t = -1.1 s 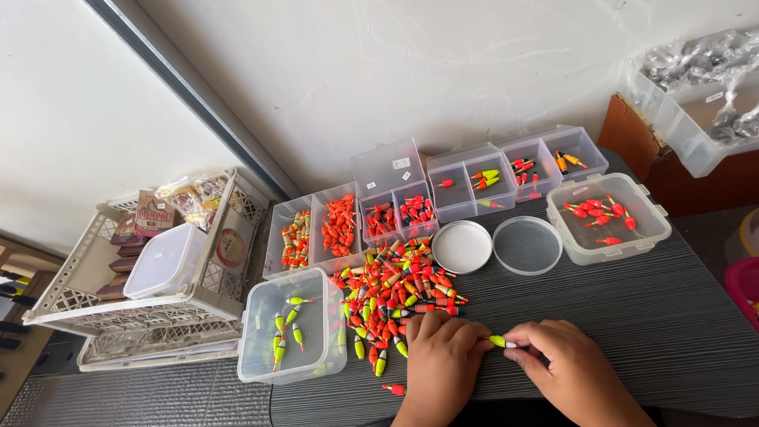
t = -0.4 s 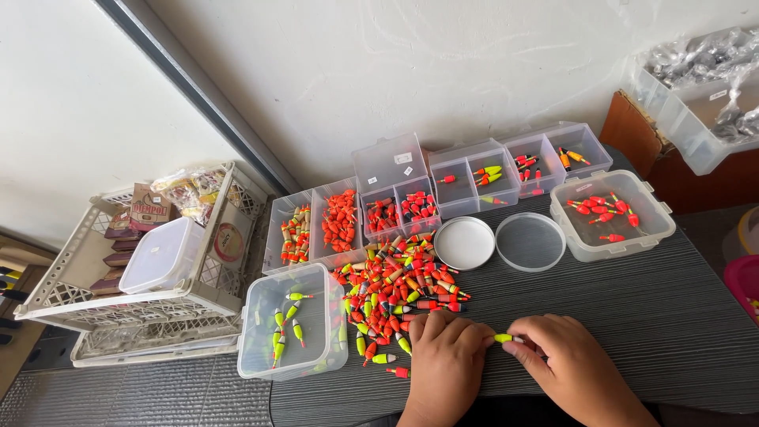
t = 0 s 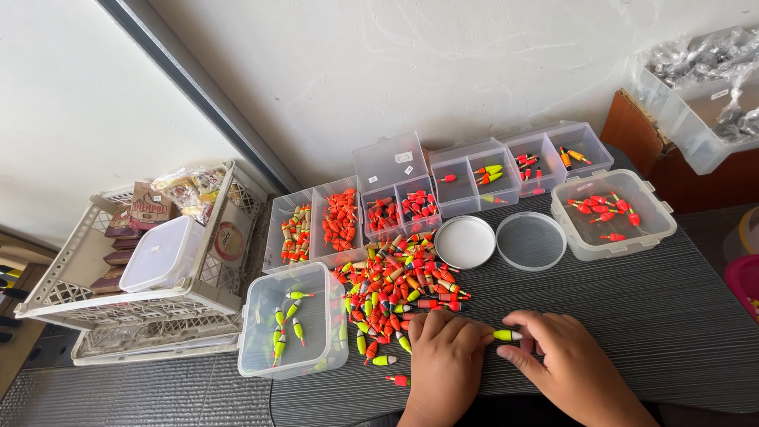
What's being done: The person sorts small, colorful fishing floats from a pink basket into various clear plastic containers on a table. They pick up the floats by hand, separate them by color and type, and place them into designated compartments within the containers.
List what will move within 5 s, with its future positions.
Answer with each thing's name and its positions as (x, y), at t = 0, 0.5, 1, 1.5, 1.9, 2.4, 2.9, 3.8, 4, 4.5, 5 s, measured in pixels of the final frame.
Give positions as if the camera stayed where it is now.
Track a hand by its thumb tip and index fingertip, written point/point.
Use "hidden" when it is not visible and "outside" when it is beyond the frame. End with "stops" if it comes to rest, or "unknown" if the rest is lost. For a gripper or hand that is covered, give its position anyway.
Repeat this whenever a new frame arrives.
yellow-green fishing float: (505, 336) (504, 340) (506, 339) (503, 339) (501, 340) (500, 339) (499, 338) (502, 340) (502, 336) (471, 331) (383, 326)
left hand: (487, 329)/(486, 333) (493, 332)/(488, 339) (492, 333)/(489, 340) (489, 331)/(485, 339) (486, 330)/(484, 338) (486, 329)/(482, 334) (485, 330)/(480, 336) (489, 334)/(483, 342) (487, 332)/(479, 339) (452, 338)/(454, 336) (292, 335)/(288, 321)
right hand: (500, 355)/(506, 323) (511, 341)/(520, 348) (505, 348)/(516, 349) (510, 343)/(520, 351) (507, 346)/(517, 350) (506, 351)/(512, 346) (506, 350)/(509, 341) (505, 348)/(506, 341) (509, 349)/(506, 334) (511, 348)/(500, 327) (454, 323)/(451, 296)

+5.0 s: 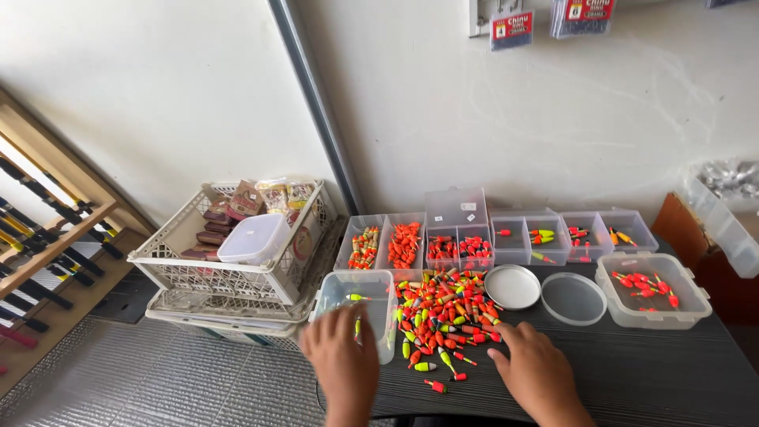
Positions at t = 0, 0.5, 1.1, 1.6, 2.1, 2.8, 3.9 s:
yellow-green fishing float: (427, 342) (358, 321) stops
left hand: (364, 317)/(364, 305) (474, 355)/(472, 336) (472, 356)/(473, 353) (471, 357)/(469, 354) (471, 350)/(465, 357) (474, 347)/(462, 354) (466, 343)/(461, 353)
right hand: (492, 355)/(493, 331) (482, 349)/(482, 335) (481, 361)/(483, 354) (478, 353)/(483, 362) (475, 361)/(478, 358) (477, 361)/(476, 351) (479, 362)/(478, 348)

